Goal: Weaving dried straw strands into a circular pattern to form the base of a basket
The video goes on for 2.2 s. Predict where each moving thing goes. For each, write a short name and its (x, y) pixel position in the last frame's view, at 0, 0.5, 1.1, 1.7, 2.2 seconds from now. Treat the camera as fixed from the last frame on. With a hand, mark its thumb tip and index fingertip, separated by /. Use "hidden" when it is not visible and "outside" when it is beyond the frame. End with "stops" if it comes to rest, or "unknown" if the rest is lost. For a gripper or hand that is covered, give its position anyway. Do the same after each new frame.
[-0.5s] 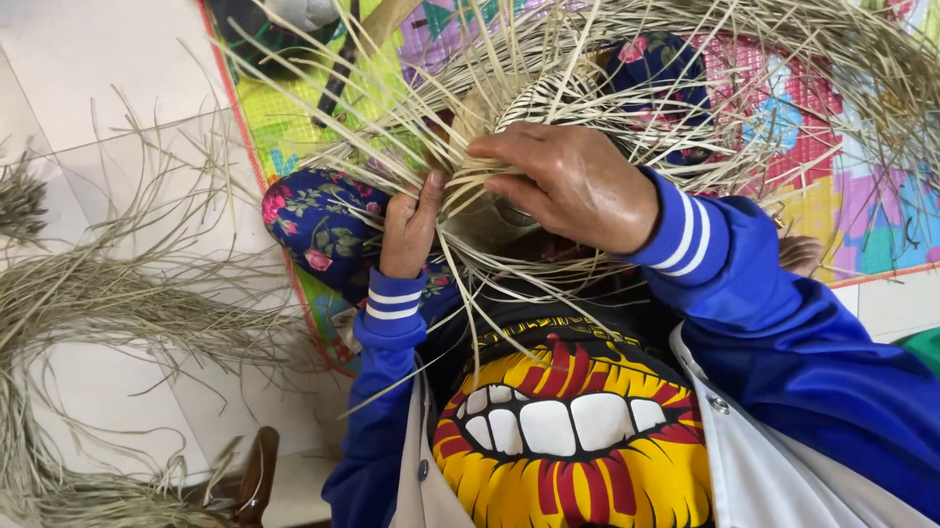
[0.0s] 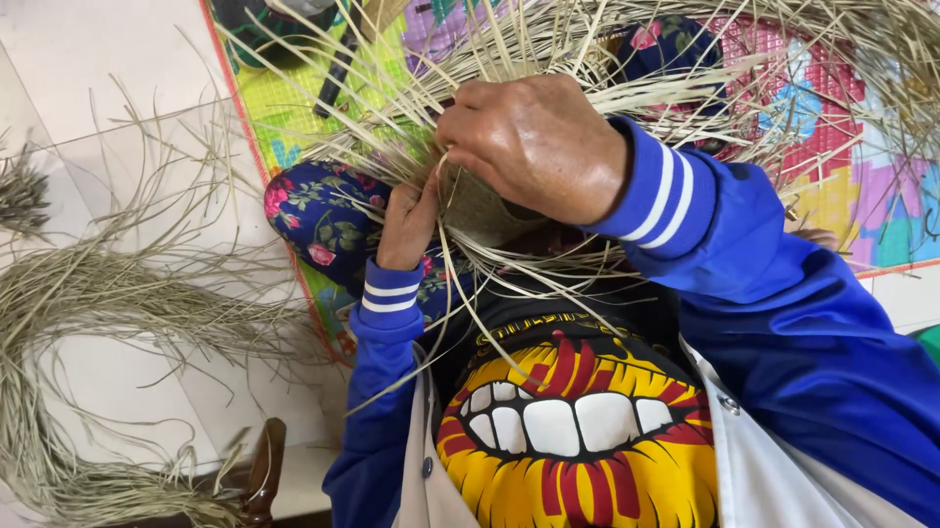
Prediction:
partly woven straw basket: (499, 191) (505, 187) (509, 191) (549, 160) (545, 147)
left hand: (437, 177)/(455, 163) (446, 182)/(460, 199) (460, 190)/(474, 197) (480, 197)/(472, 192) (499, 175)/(489, 170)
right hand: (458, 147)/(460, 143) (461, 137)/(453, 125) (490, 161)/(488, 155) (569, 265)/(544, 255) (568, 195)/(562, 186)

